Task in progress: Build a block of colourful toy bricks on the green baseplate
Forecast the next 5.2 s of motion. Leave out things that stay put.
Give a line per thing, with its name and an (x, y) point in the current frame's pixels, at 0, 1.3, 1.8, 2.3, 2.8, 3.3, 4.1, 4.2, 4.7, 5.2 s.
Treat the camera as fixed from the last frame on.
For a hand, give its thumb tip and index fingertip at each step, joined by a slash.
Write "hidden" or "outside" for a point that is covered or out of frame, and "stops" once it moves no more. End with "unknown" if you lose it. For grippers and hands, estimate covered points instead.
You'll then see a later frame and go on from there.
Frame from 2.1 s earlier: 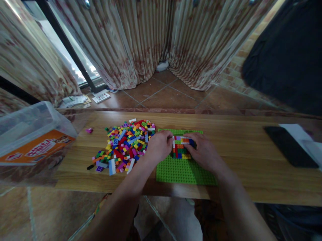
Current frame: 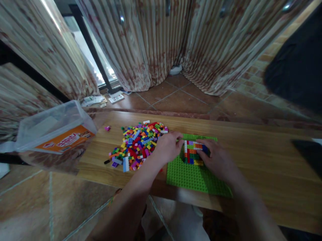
red toy brick: hidden hidden hidden (162, 137) (193, 146) (202, 147) (197, 150) stops
right hand: (197, 148)/(195, 143) (196, 149)/(194, 142) (195, 148)/(194, 143) (206, 139)/(202, 137) (196, 149)/(191, 144) (204, 149)/(202, 147) (201, 153)/(197, 151) (201, 153)/(197, 149) (206, 148)/(206, 149) (202, 149)/(204, 149)

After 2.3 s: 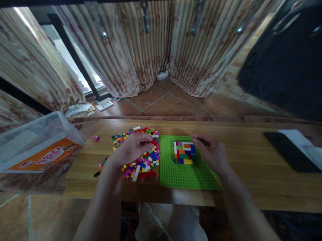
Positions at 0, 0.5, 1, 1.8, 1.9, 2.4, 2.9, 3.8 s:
red toy brick: (153, 142) (184, 148) (192, 148) (188, 151) stops
left hand: (154, 147)/(154, 150) (183, 150)/(184, 149) (177, 147)/(180, 142) (178, 148)/(180, 146) (179, 149)/(181, 146) (180, 147)/(181, 146) (183, 148)/(177, 141) (183, 149)/(179, 142)
right hand: (194, 141)/(191, 139) (186, 150)/(181, 146) (194, 150)/(192, 148) (191, 154)/(188, 152) (191, 154)/(188, 151) (196, 148)/(196, 149) (192, 150)/(194, 150) (192, 151)/(192, 152)

